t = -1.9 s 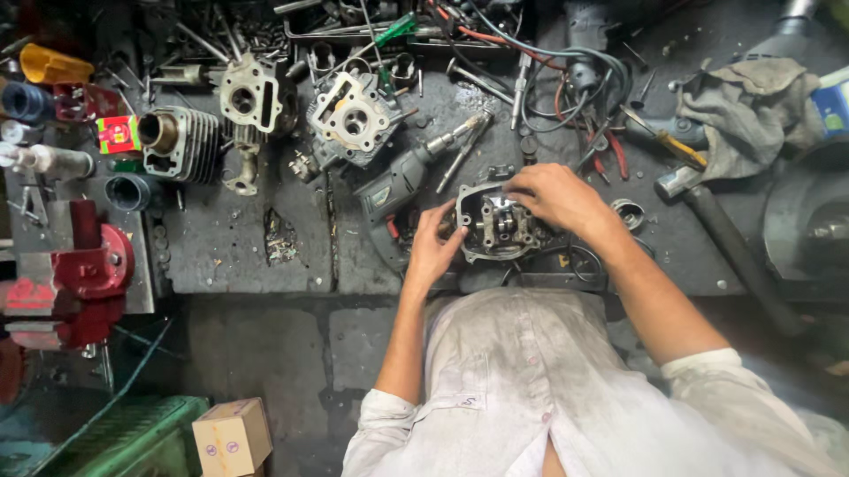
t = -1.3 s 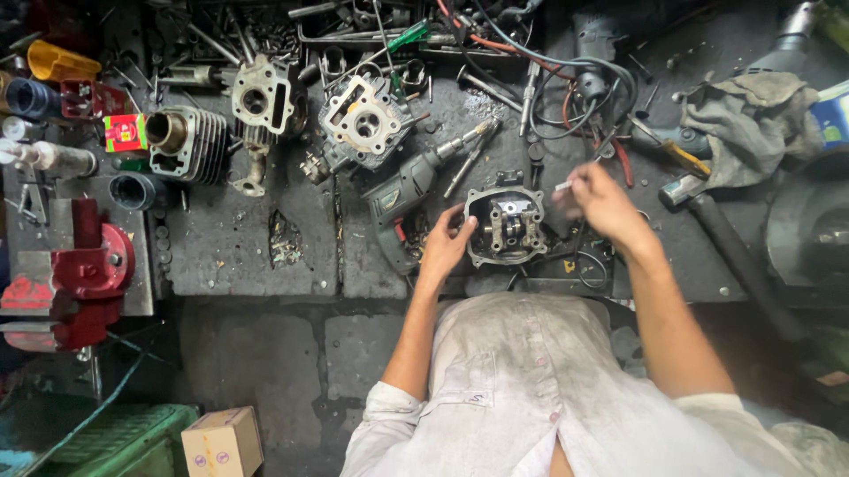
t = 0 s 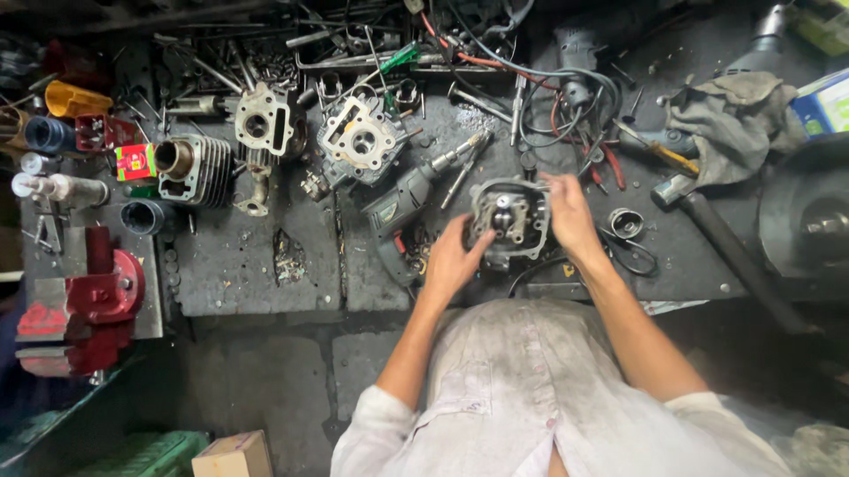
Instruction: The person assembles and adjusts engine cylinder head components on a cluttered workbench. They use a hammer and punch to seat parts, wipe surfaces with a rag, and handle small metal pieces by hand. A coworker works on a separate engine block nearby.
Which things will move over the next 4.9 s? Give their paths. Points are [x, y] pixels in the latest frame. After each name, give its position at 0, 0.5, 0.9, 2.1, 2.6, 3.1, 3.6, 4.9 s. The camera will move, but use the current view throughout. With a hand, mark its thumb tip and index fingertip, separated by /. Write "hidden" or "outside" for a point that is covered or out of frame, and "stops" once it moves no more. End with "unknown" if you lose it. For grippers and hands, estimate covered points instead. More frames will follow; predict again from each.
engine cylinder head with camshaft: [511, 219] [498, 222] [503, 227] [505, 226] [510, 226] [514, 230] [514, 234] [507, 237]
small metal pin: hidden hidden hidden hidden [558, 204] [570, 219] [564, 222] [575, 223]
left hand: [490, 236]/[470, 216] [477, 232]/[461, 211] [489, 245]/[473, 231] [494, 204]/[494, 191] [499, 195]/[498, 186] [510, 246]/[477, 206] [505, 253]/[480, 217] [460, 185]/[457, 189]
right hand: [553, 184]/[544, 181] [500, 187]/[501, 179] [499, 200]/[497, 189] [552, 205]/[552, 194] [547, 208]/[554, 194] [557, 217]/[558, 204] [552, 224]/[554, 205] [574, 221]/[570, 214]

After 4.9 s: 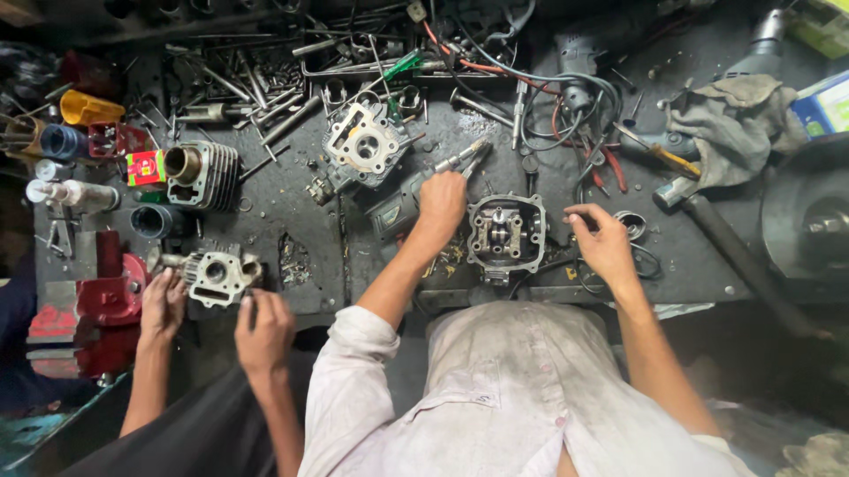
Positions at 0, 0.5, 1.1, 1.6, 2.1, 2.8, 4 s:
engine cylinder head with camshaft: [505, 233] [508, 238] [560, 245] [572, 250] stops
black-handled hammer: [723, 245] [723, 245] [723, 245] [723, 245] [705, 257] [708, 239] [711, 218]
steel punch: [468, 168] [472, 210] [524, 225] [537, 174] [572, 191] stops
left hand: [459, 183]/[456, 188] [471, 239]/[468, 232] [517, 254]/[512, 248] [545, 198]/[547, 168] [569, 202]/[579, 184] [610, 192]/[589, 206] [603, 199]/[578, 208]
right hand: [571, 217]/[567, 210] [530, 242]/[542, 227] [587, 252]/[597, 232] [687, 245]/[726, 219] [698, 241]/[707, 233] [717, 219]/[694, 182] [721, 174]/[678, 154]

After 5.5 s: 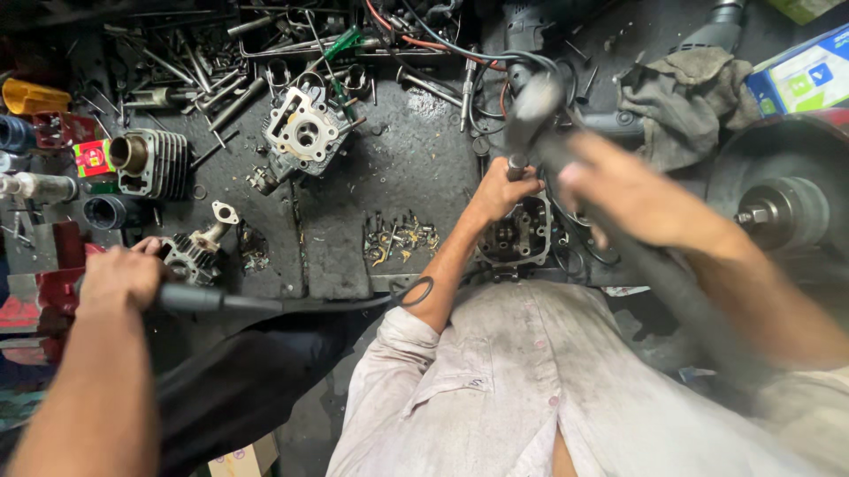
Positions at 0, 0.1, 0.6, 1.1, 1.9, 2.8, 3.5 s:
black-handled hammer: [617, 225] [614, 239] [629, 145] [637, 215] [700, 131] [658, 127] [689, 133]
right hand: [572, 171]/[555, 153] [567, 181]/[547, 165] [615, 139]/[617, 74] [603, 165]/[574, 128] [696, 135]/[675, 60] [644, 122]/[634, 108] [702, 123]/[678, 94]

